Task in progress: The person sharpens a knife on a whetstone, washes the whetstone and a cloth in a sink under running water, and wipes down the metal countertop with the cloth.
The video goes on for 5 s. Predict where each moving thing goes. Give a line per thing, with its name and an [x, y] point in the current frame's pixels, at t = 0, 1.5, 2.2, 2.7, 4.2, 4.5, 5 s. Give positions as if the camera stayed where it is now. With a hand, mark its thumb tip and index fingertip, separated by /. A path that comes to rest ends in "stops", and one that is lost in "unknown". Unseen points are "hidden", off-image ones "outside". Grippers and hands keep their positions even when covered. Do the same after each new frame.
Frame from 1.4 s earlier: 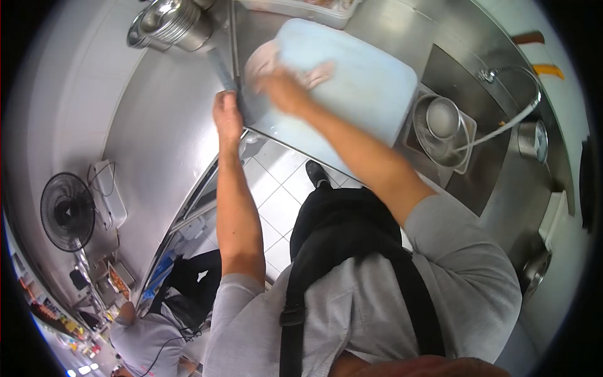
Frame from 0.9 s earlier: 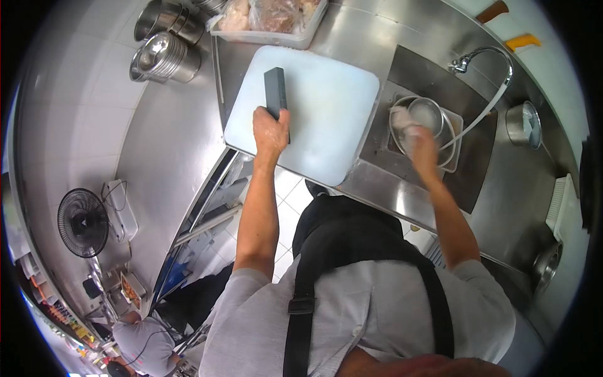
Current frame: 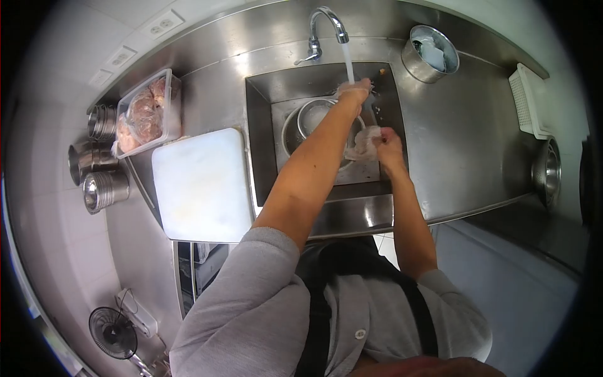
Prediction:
pale pink cloth: [365, 143] [455, 130] [455, 130] [457, 122] [337, 107] [343, 120] [329, 150]
left hand: [364, 80]/[359, 92] [320, 197]/[314, 193] [322, 196]/[316, 192] [316, 167]/[312, 165] [309, 53]/[300, 51] [336, 127]/[330, 99] [307, 168]/[304, 165]

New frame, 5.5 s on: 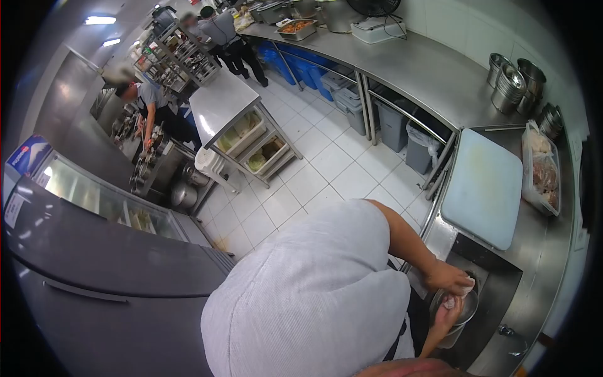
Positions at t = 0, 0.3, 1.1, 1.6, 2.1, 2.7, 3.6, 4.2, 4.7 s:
pale pink cloth: [459, 292] [448, 263] [407, 185] [348, 141] [387, 59] [419, 77] [319, 40] [419, 52] [445, 56]
left hand: [440, 293]/[463, 295] [451, 291]/[456, 287] [398, 182]/[398, 184] [324, 129]/[327, 130] [358, 54]/[361, 54] [301, 160]/[296, 163] [299, 116]/[298, 120] [317, 100]/[316, 103] [313, 103]/[310, 107]
right hand: [460, 293]/[461, 290] [444, 291]/[445, 293] [434, 191]/[430, 192] [382, 140]/[382, 143] [412, 48]/[410, 52] [407, 77]/[423, 71] [305, 41]/[307, 36] [416, 48]/[421, 45] [433, 43]/[438, 42]

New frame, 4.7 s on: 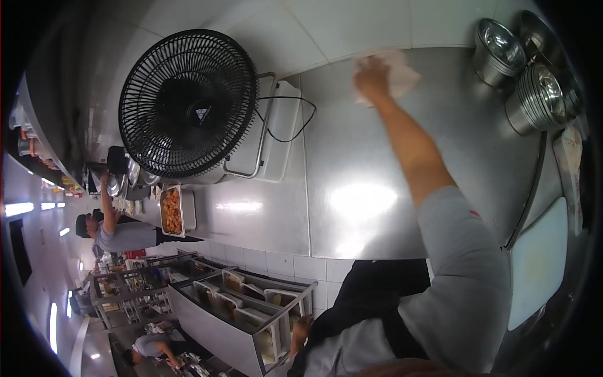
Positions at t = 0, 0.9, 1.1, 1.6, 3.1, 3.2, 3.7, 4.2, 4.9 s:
pale pink cloth: [388, 75] [524, 149] [517, 174] [397, 240] hidden hidden hidden [502, 370] hidden
left hand: [312, 317]/[310, 315] [322, 273]/[324, 274] [333, 281]/[330, 280] [323, 301]/[324, 295] [393, 294]/[391, 290] [400, 296]/[397, 292] [407, 296]/[404, 291] [445, 303]/[443, 297] unknown
right hand: [359, 74]/[362, 61] [528, 139]/[536, 133] [514, 177]/[527, 168] [365, 265]/[366, 241] unknown

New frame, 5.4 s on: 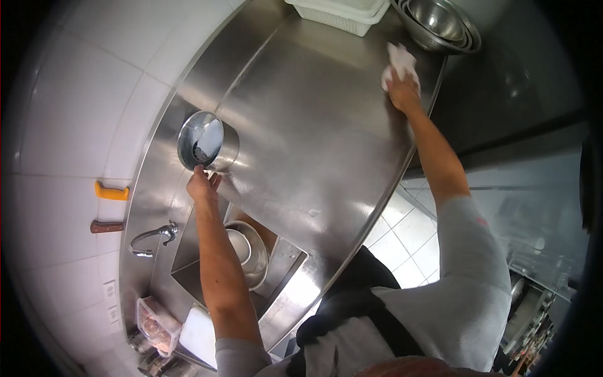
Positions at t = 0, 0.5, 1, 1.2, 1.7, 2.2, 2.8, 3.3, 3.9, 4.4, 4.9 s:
pale pink cloth: [400, 67] [365, 71] [216, 184] [253, 162] [392, 148] [236, 275] [200, 229] [212, 243] [216, 261] hidden hidden
small steel pot with a bluish sponge: [207, 142] [179, 159] [183, 136] [201, 136] [210, 141] stops
left hand: [198, 162]/[203, 166] [168, 190]/[173, 192] [169, 165]/[174, 165] [191, 159]/[195, 160] [203, 227]/[205, 223] [186, 248]/[174, 248] [201, 224]/[198, 223] [184, 242]/[182, 241] [210, 271]/[209, 257] [229, 293]/[223, 288] [225, 292]/[220, 287]
right hand: [388, 81]/[394, 68] [332, 76]/[342, 61] [206, 203]/[194, 198] [250, 176]/[236, 167] [378, 174]/[376, 158] [232, 262]/[229, 254] [192, 227]/[191, 228] [197, 233]/[197, 237] [220, 262]/[216, 257] [235, 308]/[235, 304] [222, 290]/[209, 287]

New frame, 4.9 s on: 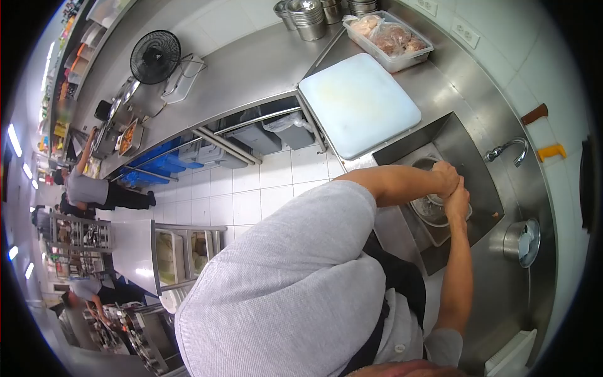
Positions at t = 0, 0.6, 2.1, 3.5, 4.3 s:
pale pink cloth: hidden [397, 184] [299, 218] [385, 208] [387, 187]
left hand: [447, 190]/[449, 184] [375, 188]/[372, 184] [252, 196]/[261, 197] [362, 193]/[367, 182] [217, 253]/[221, 258]
right hand: [449, 189]/[457, 178] [405, 189]/[404, 179] [323, 250]/[329, 235] [376, 251]/[397, 241] [283, 143]/[284, 147]

